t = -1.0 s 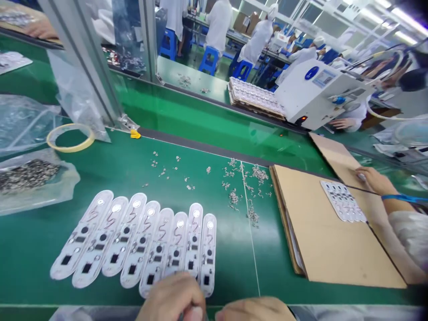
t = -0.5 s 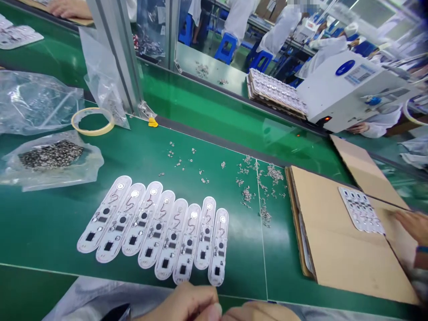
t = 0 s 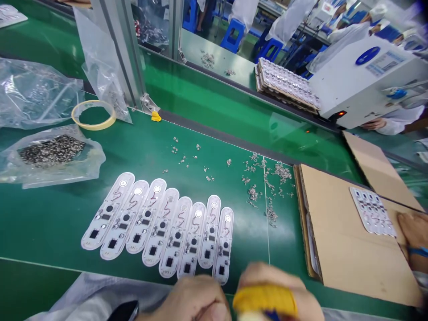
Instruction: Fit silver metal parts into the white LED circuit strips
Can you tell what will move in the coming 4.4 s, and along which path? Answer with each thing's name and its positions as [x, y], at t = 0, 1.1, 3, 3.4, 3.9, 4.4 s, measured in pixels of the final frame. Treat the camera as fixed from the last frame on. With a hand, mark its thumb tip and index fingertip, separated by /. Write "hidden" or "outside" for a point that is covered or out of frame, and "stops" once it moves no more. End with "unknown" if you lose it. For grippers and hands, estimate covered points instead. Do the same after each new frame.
left hand: [226, 308]/outside [223, 284]/[230, 276] [207, 282]/[208, 296] [204, 268]/[217, 261] [205, 268]/[216, 260] [215, 287]/[227, 268]

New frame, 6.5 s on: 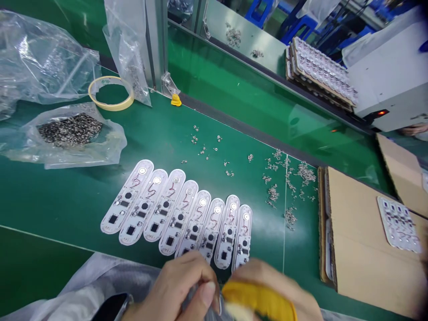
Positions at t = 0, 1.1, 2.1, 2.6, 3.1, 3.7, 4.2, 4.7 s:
white LED circuit strip: [242, 239] [242, 239] [248, 241] [251, 255] stops
white LED circuit strip: [227, 232] [227, 232] [237, 229] [236, 245] stops
white LED circuit strip: [211, 234] [210, 236] [211, 229] [220, 241] stops
left hand: [210, 284]/[208, 301] [200, 265]/[212, 262] [253, 285]/[266, 261] [273, 295]/[247, 311] [210, 308]/[203, 320] [182, 263]/[194, 256] [182, 262]/[194, 255] [185, 263]/[200, 255]
right hand: [234, 294]/[222, 278] [214, 223]/[209, 225] [303, 205]/[296, 205] unknown

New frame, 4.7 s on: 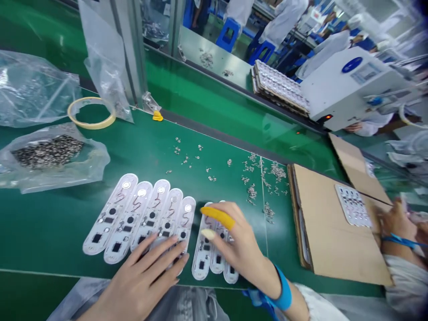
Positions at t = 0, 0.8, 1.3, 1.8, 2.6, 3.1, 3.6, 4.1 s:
white LED circuit strip: [183, 230] [197, 237] stops
left hand: [174, 270]/[189, 260] [214, 294]/[226, 284] [199, 297]/[193, 309] [150, 288]/[157, 295] [155, 260]/[168, 251] [158, 260]/[169, 252] [156, 257]/[169, 251] [157, 254]/[170, 229]
right hand: [207, 227]/[202, 215] [273, 205]/[271, 205] outside/[206, 310] unknown

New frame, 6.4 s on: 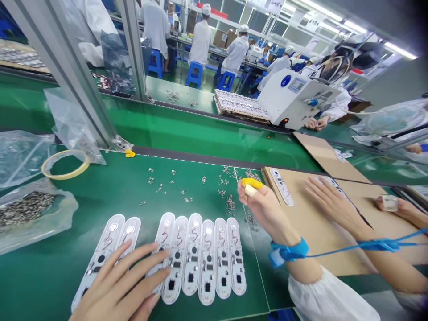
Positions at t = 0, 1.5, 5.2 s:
left hand: [147, 290]/[169, 274] [205, 227]/[202, 220] [231, 261]/[226, 273]
right hand: [245, 188]/[240, 187] [154, 300]/[174, 242] unknown

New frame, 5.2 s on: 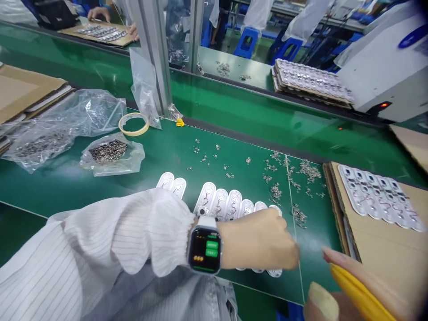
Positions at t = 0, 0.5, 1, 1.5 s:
white LED circuit strip: [204, 201] [204, 201] [204, 201] [198, 209]

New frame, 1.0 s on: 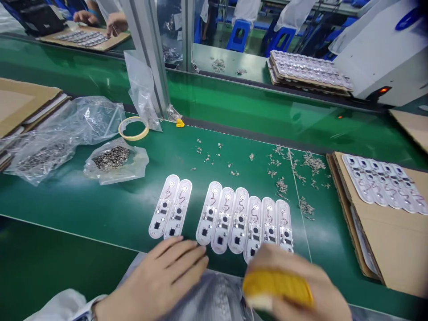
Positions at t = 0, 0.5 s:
left hand: [196, 278]/[208, 269] [208, 264]/[213, 240]
right hand: [240, 257]/[233, 260] [212, 203]/[209, 206]

